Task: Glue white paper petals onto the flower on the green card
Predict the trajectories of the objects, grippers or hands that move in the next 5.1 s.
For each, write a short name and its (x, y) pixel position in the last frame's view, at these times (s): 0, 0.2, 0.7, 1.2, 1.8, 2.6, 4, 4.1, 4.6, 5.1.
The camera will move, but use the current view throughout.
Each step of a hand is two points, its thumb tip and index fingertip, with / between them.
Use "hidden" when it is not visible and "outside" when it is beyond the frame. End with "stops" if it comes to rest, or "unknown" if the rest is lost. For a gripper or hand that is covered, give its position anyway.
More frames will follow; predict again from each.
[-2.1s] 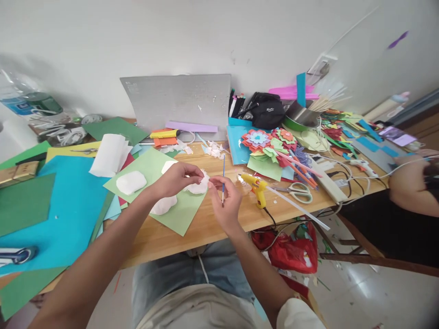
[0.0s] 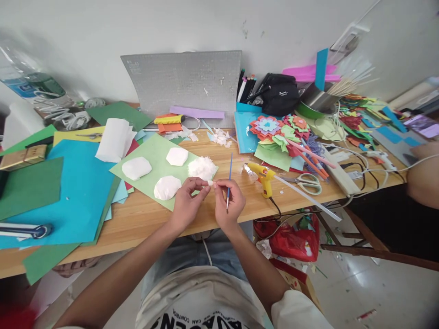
thin blue paintbrush: (229, 182) (228, 183) (232, 187) (228, 189) (224, 183) (219, 168) (225, 166) (226, 167) (227, 188) (226, 189)
small white paper petal: (210, 183) (209, 184) (200, 183) hidden hidden hidden hidden hidden hidden hidden
left hand: (208, 187)/(208, 186) (208, 187)/(207, 184) (200, 181)/(200, 183) (204, 167)/(205, 170) (206, 165)/(205, 171) (193, 176)/(192, 165) (197, 181)/(191, 161) (198, 180)/(191, 161) (197, 178)/(192, 157) (194, 210)/(199, 200)
right hand: (218, 186)/(216, 186) (217, 187)/(216, 187) (224, 191)/(220, 184) (226, 189)/(220, 189) (223, 183)/(218, 183) (215, 166)/(213, 169) (223, 162)/(220, 170) (224, 164)/(220, 170) (231, 193)/(223, 185) (241, 201)/(232, 194)

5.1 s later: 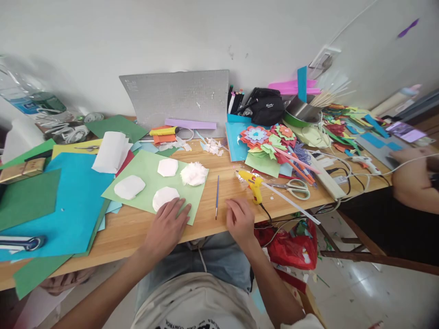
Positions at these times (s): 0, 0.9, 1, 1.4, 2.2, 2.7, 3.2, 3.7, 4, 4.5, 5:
yellow hot glue gun: (252, 183) (252, 183) (252, 183) (252, 183) (252, 183) (252, 183) (252, 183) (253, 182) (253, 181) (232, 186) (209, 190)
small white paper petal: hidden hidden hidden hidden (193, 184) (190, 184) (183, 184) (188, 186) (189, 188) (189, 186) (188, 183)
left hand: (186, 218)/(191, 208) (220, 149)/(218, 150) (220, 149)/(217, 150) (218, 149)/(217, 150) (192, 181)/(192, 182) (188, 186)/(189, 187) (184, 184)/(183, 185) (185, 187)/(186, 188) (186, 192)/(189, 193) (185, 192)/(189, 193) (182, 190)/(185, 192)
right hand: (232, 208)/(223, 200) (239, 227)/(232, 220) (239, 226)/(232, 220) (238, 228)/(233, 222) (197, 181)/(195, 182) (193, 186)/(190, 185) (213, 201)/(208, 198) (255, 194)/(262, 189) (249, 186)/(253, 186) (228, 192)/(231, 186) (208, 196)/(209, 186)

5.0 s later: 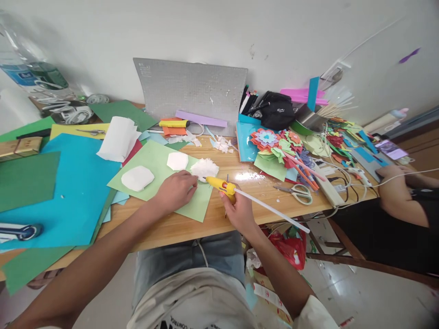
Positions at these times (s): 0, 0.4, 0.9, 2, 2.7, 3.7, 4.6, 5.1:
yellow hot glue gun: (224, 187) (225, 187) (225, 188) (216, 188) (219, 187) (221, 186) (263, 180) (263, 182)
small white paper petal: (200, 179) (201, 179) (202, 180) (198, 179) (199, 180) (201, 179) (196, 176) (192, 175)
right hand: (223, 193)/(223, 184) (223, 194)/(223, 185) (224, 194)/(224, 185) (216, 195)/(216, 186) (218, 194)/(220, 184) (221, 192)/(223, 183) (259, 184)/(260, 183) (258, 194)/(266, 185)

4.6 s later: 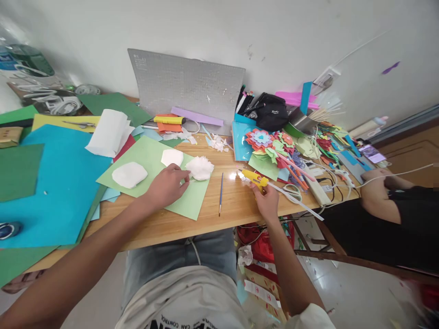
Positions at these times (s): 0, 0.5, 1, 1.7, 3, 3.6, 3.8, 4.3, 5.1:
thin blue paintbrush: (221, 194) (221, 194) (221, 194) (229, 197) (208, 185) (207, 187) (207, 187) (207, 189) (243, 200)
left hand: (185, 181)/(189, 182) (185, 177)/(186, 178) (190, 178)/(189, 180) (190, 176)/(190, 177) (191, 178)/(189, 177) (191, 176)/(189, 178) (191, 177)/(189, 179) (192, 177)/(189, 179) (187, 171)/(182, 174)
right hand: (253, 184)/(254, 182) (251, 193)/(260, 185) (228, 197)/(230, 194) (228, 196)/(226, 193) (205, 187)/(199, 183) (204, 189)/(198, 185) (204, 189)/(198, 185) (203, 190)/(197, 185) (237, 200)/(232, 195)

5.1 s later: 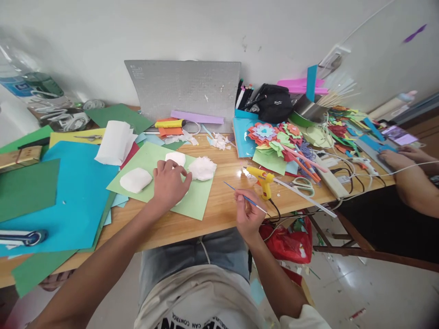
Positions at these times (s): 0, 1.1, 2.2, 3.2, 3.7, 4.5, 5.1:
thin blue paintbrush: (246, 198) (245, 198) (244, 189) (223, 183) (222, 188) (218, 183) (216, 174)
small white paper petal: hidden (214, 128) (197, 169) (204, 178) (204, 180) (204, 178) (201, 168)
left hand: (189, 173)/(185, 176) (213, 131)/(214, 132) (198, 172)/(195, 171) (205, 185)/(202, 176) (205, 183)/(202, 175) (205, 181)/(200, 173) (203, 173)/(199, 172)
right hand: (240, 198)/(235, 194) (241, 198)/(237, 193) (238, 189)/(234, 184) (209, 183)/(209, 179) (217, 188)/(211, 184) (207, 182)/(206, 179) (206, 173)/(205, 169)

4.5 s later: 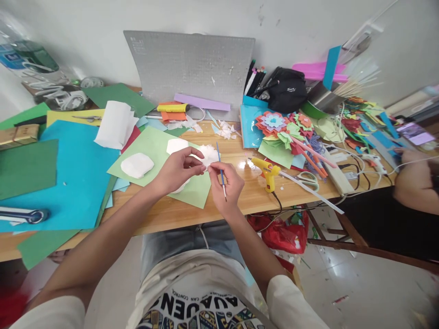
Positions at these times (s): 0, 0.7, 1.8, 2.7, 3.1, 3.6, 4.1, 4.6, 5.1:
thin blue paintbrush: (222, 172) (220, 162) (222, 176) (219, 177) (218, 177) (217, 176) (218, 176) (215, 164) (238, 172)
small white paper petal: (207, 165) (205, 155) (200, 164) (199, 164) (200, 163) (200, 163) hidden hidden hidden
left hand: (208, 169)/(203, 160) (206, 160)/(202, 160) (198, 163)/(197, 164) (198, 162)/(195, 164) (199, 161)/(196, 163) (199, 161)/(195, 164) (195, 166)/(192, 162) (203, 206)/(204, 195) (194, 207)/(198, 199)
right hand: (210, 170)/(209, 167) (209, 160)/(209, 156) (219, 176)/(216, 177) (217, 176)/(213, 176) (217, 176)/(213, 177) (215, 175)/(211, 176) (214, 175)/(210, 175) (208, 163)/(206, 167) (231, 170)/(226, 172)

